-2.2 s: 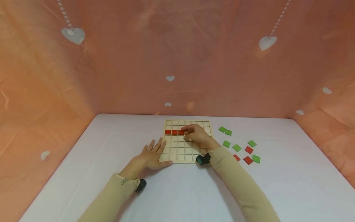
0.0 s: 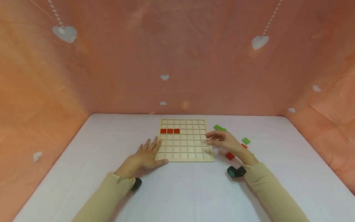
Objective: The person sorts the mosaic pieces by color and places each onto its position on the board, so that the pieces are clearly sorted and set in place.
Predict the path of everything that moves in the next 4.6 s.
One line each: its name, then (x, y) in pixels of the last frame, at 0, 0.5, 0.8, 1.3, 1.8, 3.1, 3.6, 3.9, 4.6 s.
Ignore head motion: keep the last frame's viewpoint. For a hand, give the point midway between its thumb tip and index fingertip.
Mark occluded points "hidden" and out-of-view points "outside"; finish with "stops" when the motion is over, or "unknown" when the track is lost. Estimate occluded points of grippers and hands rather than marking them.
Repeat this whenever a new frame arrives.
red square mosaic tile: (230, 156) (230, 156) (230, 156) (230, 156) (230, 156) (227, 154) (227, 152) (227, 151) (218, 142)
right hand: (205, 140) (211, 142) (214, 144) (218, 147) (223, 151) (226, 155) (226, 153) (226, 150) (216, 143)

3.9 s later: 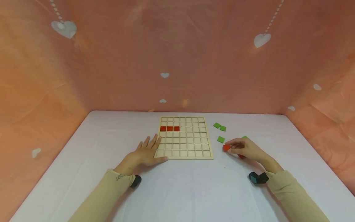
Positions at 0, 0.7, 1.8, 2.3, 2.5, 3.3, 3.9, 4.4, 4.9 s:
red square mosaic tile: (226, 148) (217, 140) (198, 132) (191, 130) (190, 130) (184, 129) stops
right hand: (225, 148) (216, 141) (196, 133) (190, 130) (187, 130) (182, 130) (181, 130) (185, 130) (191, 133)

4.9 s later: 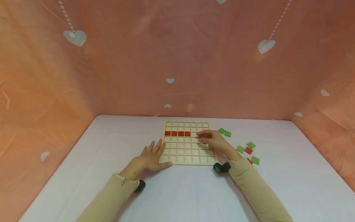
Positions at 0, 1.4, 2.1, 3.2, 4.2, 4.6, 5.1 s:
right hand: (195, 138) (215, 141) (229, 142) (242, 147) (245, 151) (243, 151) (241, 148)

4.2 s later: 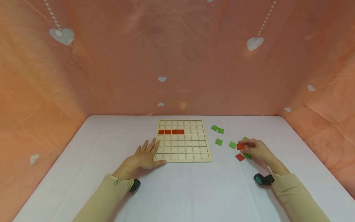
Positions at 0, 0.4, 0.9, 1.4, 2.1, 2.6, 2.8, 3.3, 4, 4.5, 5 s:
red square mosaic tile: (240, 147) (239, 146) (237, 144) (231, 142) (221, 139) (215, 138) (213, 137) (206, 135) (196, 133) (191, 132) (189, 131)
right hand: (237, 147) (236, 147) (234, 144) (229, 142) (218, 139) (213, 138) (211, 137) (204, 136) (194, 133) (188, 132) (186, 132)

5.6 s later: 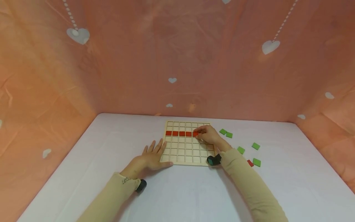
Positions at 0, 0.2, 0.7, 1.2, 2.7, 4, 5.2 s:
right hand: (192, 134) (192, 134) (196, 135) (204, 137) (223, 145) (239, 154) (244, 163)

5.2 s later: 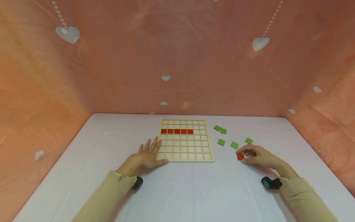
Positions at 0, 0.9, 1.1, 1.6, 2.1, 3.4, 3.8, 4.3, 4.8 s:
red square mosaic tile: (240, 157) (235, 151) (231, 148) (224, 142) (219, 139) (206, 133) (202, 131) (199, 131) (197, 131)
right hand: (237, 158) (232, 152) (229, 150) (221, 143) (215, 140) (202, 133) (199, 131) (195, 131) (194, 131)

